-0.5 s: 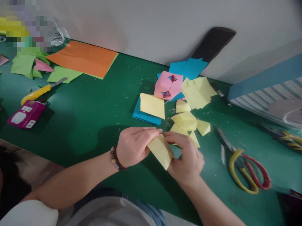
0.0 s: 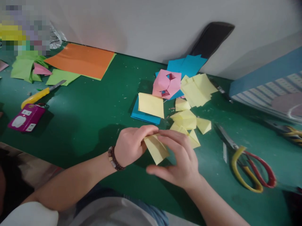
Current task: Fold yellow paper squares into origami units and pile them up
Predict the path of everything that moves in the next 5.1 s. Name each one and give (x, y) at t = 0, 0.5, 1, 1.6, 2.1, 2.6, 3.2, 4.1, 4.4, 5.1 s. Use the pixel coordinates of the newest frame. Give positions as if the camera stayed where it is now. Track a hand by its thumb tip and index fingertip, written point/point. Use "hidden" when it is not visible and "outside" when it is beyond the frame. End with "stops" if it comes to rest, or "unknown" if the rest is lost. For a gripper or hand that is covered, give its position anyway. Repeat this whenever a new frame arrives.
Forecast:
folded yellow origami unit: (156, 148) (157, 143) (156, 142) (156, 142) (157, 145) (158, 145) (159, 149) (157, 149) (159, 143) (164, 133)
left hand: (153, 135)/(159, 130) (147, 136)/(157, 130) (149, 138)/(160, 129) (152, 137)/(157, 123) (151, 137)/(165, 125) (154, 136)/(154, 121) (157, 131)/(150, 136) (156, 130)/(152, 134) (165, 135)/(158, 135) (163, 133)/(159, 130)
right hand: (151, 161)/(159, 138) (157, 144)/(157, 135) (163, 139)/(160, 138) (163, 138)/(159, 138) (160, 138)/(158, 137) (162, 134)/(163, 133) (160, 135)/(162, 138) (159, 135)/(162, 138) (165, 133)/(168, 135) (168, 133)/(177, 131)

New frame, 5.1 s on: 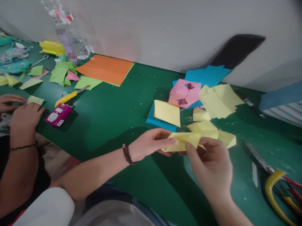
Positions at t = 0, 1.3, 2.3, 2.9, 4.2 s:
folded yellow origami unit: (182, 142) (172, 155) (171, 158) (172, 154) (176, 150)
left hand: (182, 141)/(176, 138) (167, 142)/(176, 137) (168, 149)/(172, 146) (165, 146)/(167, 143) (177, 149)/(169, 144)
right hand: (186, 141)/(196, 141) (183, 147)/(176, 147) (173, 147)/(172, 139) (183, 143)/(178, 135) (178, 143)/(180, 143)

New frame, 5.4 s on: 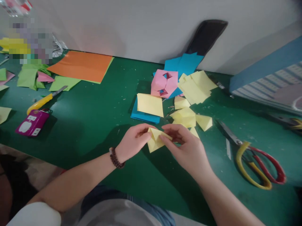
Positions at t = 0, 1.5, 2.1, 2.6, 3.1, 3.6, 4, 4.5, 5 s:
left hand: (152, 135)/(158, 132) (153, 138)/(157, 132) (154, 142)/(159, 129) (153, 138)/(155, 131) (155, 136)/(155, 135) (152, 139)/(154, 135) (152, 139)/(152, 138) (157, 137)/(157, 131) (157, 134)/(156, 136)
right hand: (161, 135)/(161, 129) (158, 138)/(156, 134) (159, 137)/(160, 140) (159, 139)/(151, 135) (161, 135)/(155, 134) (159, 139)/(155, 137) (157, 139)/(155, 139) (163, 137)/(162, 138) (161, 138)/(160, 139)

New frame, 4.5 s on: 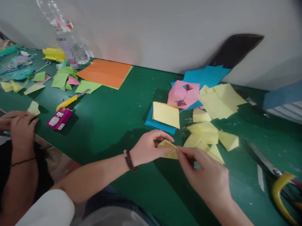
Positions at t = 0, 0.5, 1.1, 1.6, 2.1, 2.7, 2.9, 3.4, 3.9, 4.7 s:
folded yellow origami unit: (169, 150) (168, 155) (170, 152) (167, 146) (166, 145) (167, 144) (167, 146) (167, 147) (168, 147) (166, 144)
left hand: (172, 148)/(172, 142) (173, 145)/(171, 147) (174, 142)/(175, 147) (164, 146)/(168, 147) (166, 144)/(168, 143) (166, 142)/(169, 140) (168, 143)/(171, 141) (171, 146)/(172, 141) (170, 147)/(176, 145) (168, 146)/(172, 138)
right hand: (179, 149)/(178, 150) (177, 150)/(175, 151) (179, 147)/(178, 150) (176, 150)/(174, 147) (176, 149)/(174, 146) (174, 150)/(179, 160) (176, 149)/(180, 164) (178, 150)/(179, 149) (185, 145)/(180, 151) (180, 150)/(179, 147)

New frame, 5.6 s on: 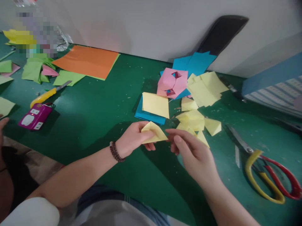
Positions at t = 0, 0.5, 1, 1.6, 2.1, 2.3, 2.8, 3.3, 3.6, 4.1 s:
folded yellow origami unit: (154, 132) (168, 132) (172, 135) (162, 142) (164, 137) (160, 132) (161, 141) (282, 132) (217, 144) (218, 143)
left hand: (156, 135)/(159, 135) (161, 128)/(157, 139) (162, 131)/(150, 140) (163, 137)/(167, 136) (169, 142)/(166, 139) (168, 143)/(165, 137) (165, 131)/(163, 137) (153, 117)/(144, 136) (156, 119)/(147, 132) (154, 117)/(149, 131)
right hand: (172, 136)/(165, 133) (176, 137)/(176, 127) (179, 136)/(176, 131) (172, 144)/(169, 149) (164, 144)/(167, 132) (164, 143)/(164, 133) (164, 144)/(165, 130) (259, 138)/(263, 121) (213, 147)/(213, 140) (205, 141)/(205, 136)

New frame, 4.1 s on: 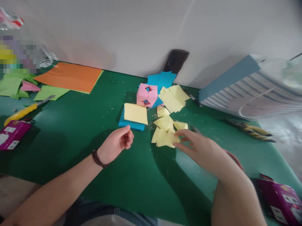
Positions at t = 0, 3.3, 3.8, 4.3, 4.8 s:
yellow paper square: (136, 114) (131, 158) (133, 153) stops
right hand: (175, 141)/(176, 137) (146, 161)/(136, 164) (143, 151)/(139, 146) (141, 151)/(136, 148) (141, 151)/(136, 147)

